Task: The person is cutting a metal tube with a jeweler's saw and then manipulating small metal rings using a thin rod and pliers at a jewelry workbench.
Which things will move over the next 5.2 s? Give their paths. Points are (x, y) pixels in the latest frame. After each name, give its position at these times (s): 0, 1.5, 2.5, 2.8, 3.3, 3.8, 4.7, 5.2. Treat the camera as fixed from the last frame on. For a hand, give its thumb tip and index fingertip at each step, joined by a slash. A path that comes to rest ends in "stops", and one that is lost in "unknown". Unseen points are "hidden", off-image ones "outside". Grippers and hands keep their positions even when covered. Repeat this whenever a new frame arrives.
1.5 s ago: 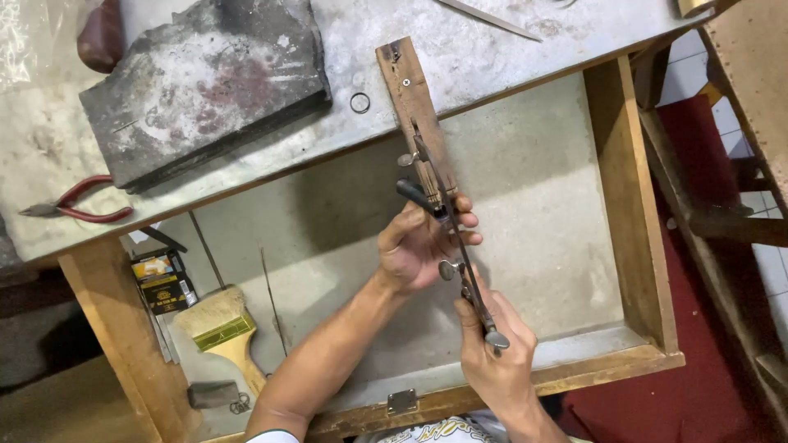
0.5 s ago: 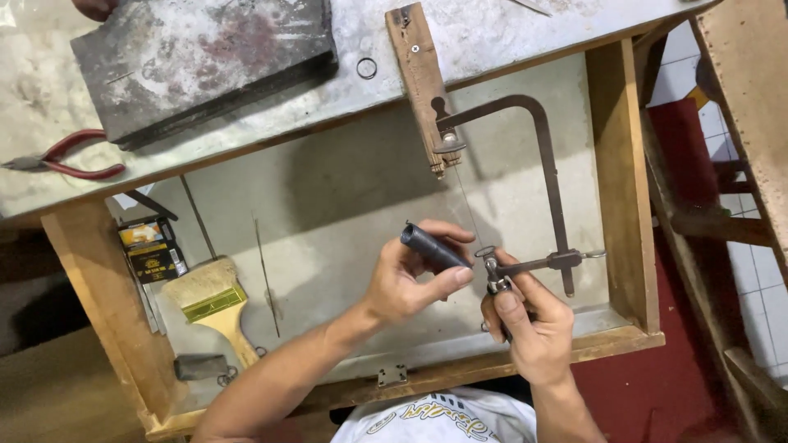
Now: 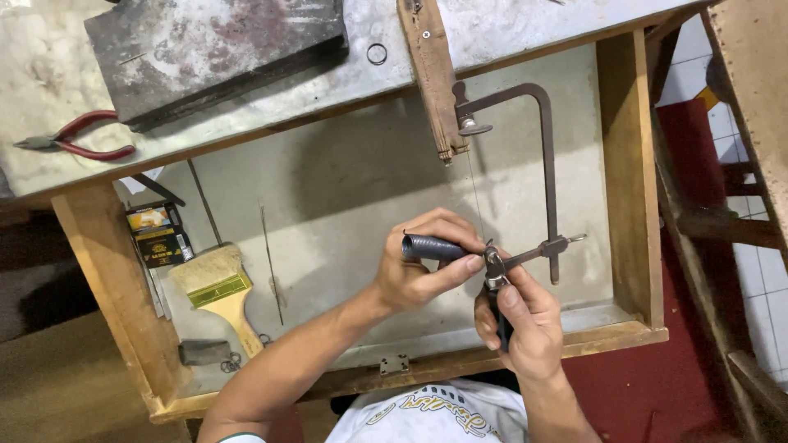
jeweler's saw: (542, 185) (555, 224) (549, 214) (562, 219) (552, 210) (548, 223) (614, 218) (584, 229)
dark coiled metal tube: (433, 249) (436, 251) (409, 241) (412, 251) (397, 258) (399, 257) (465, 278) (424, 222)
left hand: (482, 261)/(480, 246) (479, 276)/(482, 255) (454, 269)/(450, 261) (461, 268)/(460, 260) (451, 256)/(447, 251) (449, 256)/(444, 253) (496, 294)/(501, 266) (443, 248)/(456, 218)
right hand: (506, 291)/(495, 251) (490, 302)/(503, 267) (490, 310)/(479, 268) (490, 312)/(478, 265) (478, 310)/(474, 265) (470, 312)/(473, 271) (577, 311)/(587, 273) (571, 304)/(585, 287)

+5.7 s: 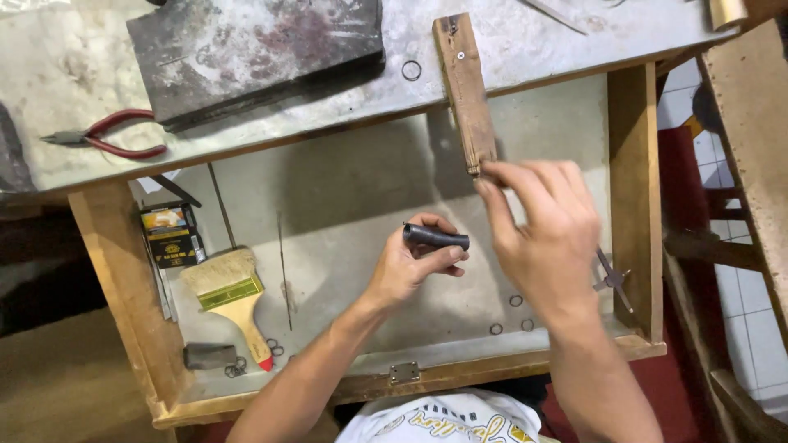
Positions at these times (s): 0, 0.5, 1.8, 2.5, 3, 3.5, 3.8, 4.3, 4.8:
dark coiled metal tube: (436, 237) (410, 229) (486, 229) (512, 260) (513, 262) (516, 270) (517, 272) (520, 276) (520, 281)
small metal ring: (411, 70) (415, 97) (451, 222) (479, 252) (483, 256) hidden hidden hidden hidden
left hand: (461, 251)/(451, 233) (424, 221)/(430, 220) (460, 236)/(456, 223) (480, 265)/(478, 253) (484, 272)/(484, 260) (487, 281)/(488, 267) (486, 280)/(488, 266) (486, 283)/(487, 270) (485, 287)/(485, 273)
right hand: (479, 183)/(487, 168) (420, 101)/(415, 113) (499, 237)/(482, 211) (500, 271)/(501, 239) (502, 272)/(505, 240) (508, 279)/(509, 248) (507, 279)/(509, 250) (504, 281)/(510, 255) (503, 285)/(511, 260)

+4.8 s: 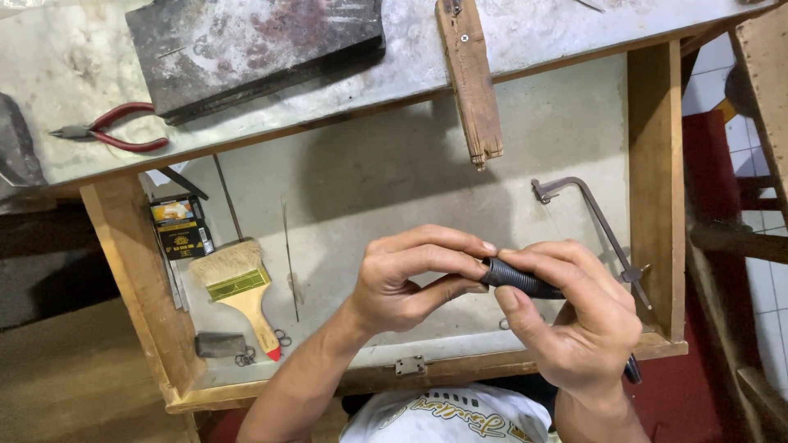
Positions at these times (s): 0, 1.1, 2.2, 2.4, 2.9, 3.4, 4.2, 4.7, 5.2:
dark coiled metal tube: (521, 279) (517, 293) (516, 297) (515, 297) (516, 298) (521, 299) (518, 299) (476, 261) (470, 264)
thin metal file: (589, 5) (589, 5) (589, 5) (589, 5) (589, 5) (589, 5) (589, 5) (589, 5) (549, 10)
left hand: (484, 285)/(484, 271) (473, 292)/(479, 284) (473, 297)/(478, 289) (471, 297)/(477, 289) (468, 296)/(475, 291) (471, 297)/(478, 292) (472, 295)/(474, 292) (447, 260)/(451, 256) (442, 257)/(446, 250)
right hand: (504, 283)/(512, 257) (501, 300)/(516, 267) (499, 308)/(512, 273) (497, 307)/(510, 273) (497, 305)/(511, 272) (501, 306)/(520, 280) (497, 307)/(515, 279) (508, 258)/(514, 196) (570, 7)/outside

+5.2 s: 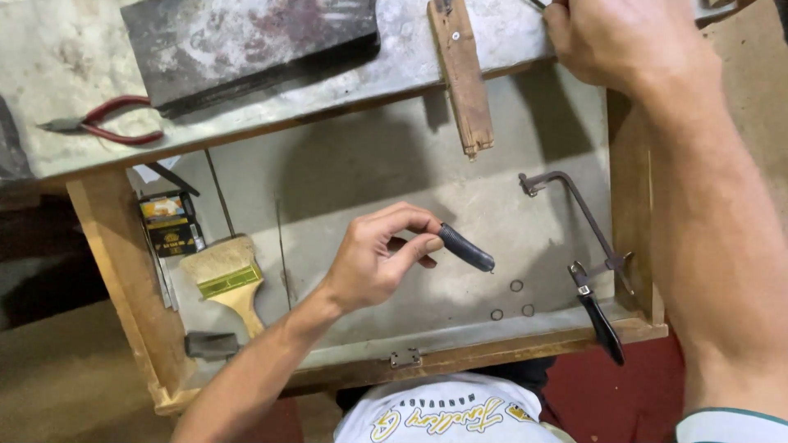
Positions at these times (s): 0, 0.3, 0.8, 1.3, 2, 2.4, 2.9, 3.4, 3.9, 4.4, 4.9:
dark coiled metal tube: (465, 247) (480, 260) (503, 284) (513, 296) (510, 298) (512, 299) (514, 300) (514, 302) (513, 304) (513, 307) (516, 310)
thin metal file: (537, 4) (614, 95) (611, 300) (598, 294) (602, 303) (608, 304) (623, 307) (633, 324) (633, 328) (629, 329) (638, 322)
left hand: (438, 241)/(442, 234) (455, 245)/(458, 242) (485, 265)/(486, 268) (492, 272)/(491, 275) (494, 276)/(493, 279) (494, 276)/(494, 279) (496, 275)/(496, 279) (496, 280)/(498, 280) stops
right hand: (554, 5)/outside (616, 134)/(616, 146) (543, 284)/(548, 267) (529, 282)/(530, 276) (523, 287)/(554, 295) (521, 289)/(555, 296) (521, 288)/(557, 297) (522, 297)/(558, 302) (522, 298)/(558, 304) stops

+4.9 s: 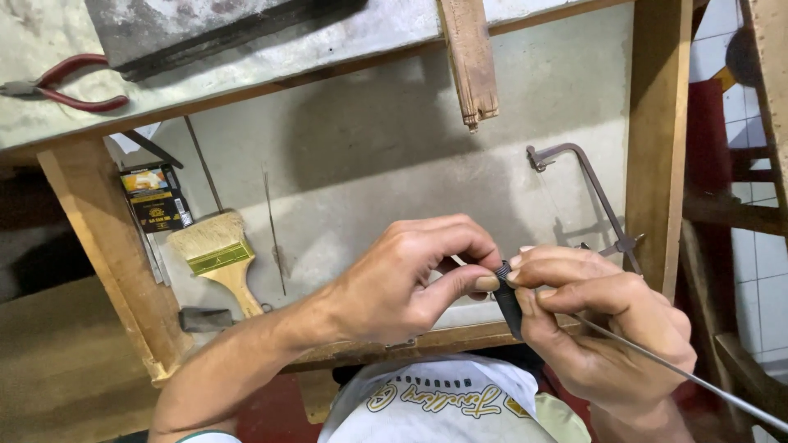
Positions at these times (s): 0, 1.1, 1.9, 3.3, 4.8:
dark coiled metal tube: (511, 302) (520, 293) (528, 294) (510, 319) (518, 253)
thin metal file: (660, 362) (575, 338) (575, 339) (560, 364) (580, 309)
left hand: (490, 271)/(491, 272) (485, 271)/(483, 268) (485, 270)/(488, 264) (469, 301)/(476, 296) (474, 245)/(477, 237)
right hand: (515, 287)/(554, 302) (498, 302)/(522, 265) (502, 291)/(525, 264) (491, 319)/(515, 306) (493, 255)/(511, 232)

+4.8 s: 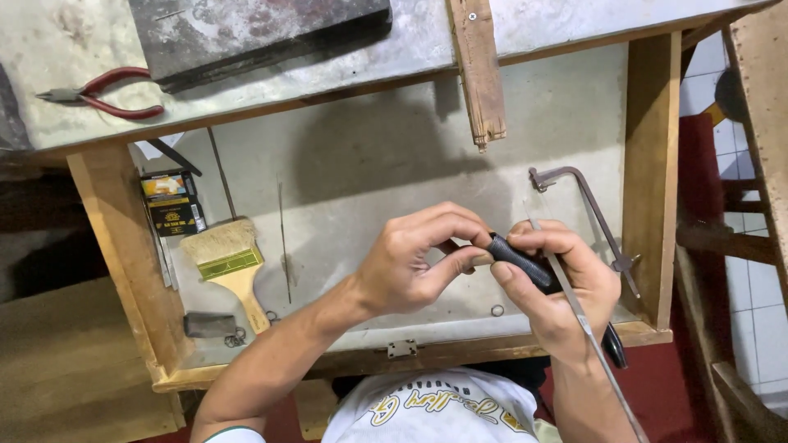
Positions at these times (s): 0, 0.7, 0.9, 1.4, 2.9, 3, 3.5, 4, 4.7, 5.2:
dark coiled metal tube: (523, 263) (520, 284) (517, 287) (512, 287) (518, 256) (519, 255) (541, 251) (577, 241) (464, 240) (454, 196)
thin metal file: (581, 317) (560, 334) (551, 337) (546, 336) (574, 309) (575, 309) (605, 314) (640, 315) (558, 290) hidden
small metal ring: hidden hidden hidden hidden hidden hidden (501, 176) (515, 96) (529, 9) (529, 9)
left hand: (483, 254)/(486, 246) (482, 263)/(488, 257) (479, 268)/(485, 261) (471, 265)/(477, 259) (486, 248)/(483, 240) (485, 247)/(484, 241) (497, 197)/(499, 186) (518, 6)/(522, 19) (457, 229)/(471, 208) (444, 219)/(459, 177)
right hand: (500, 266)/(517, 245) (494, 280)/(521, 259) (491, 282)/(517, 266) (487, 280)/(510, 265) (498, 257)/(515, 236) (496, 257)/(516, 235) (526, 255)/(544, 232) (560, 244)/(580, 221) (475, 252)/(472, 220) unknown

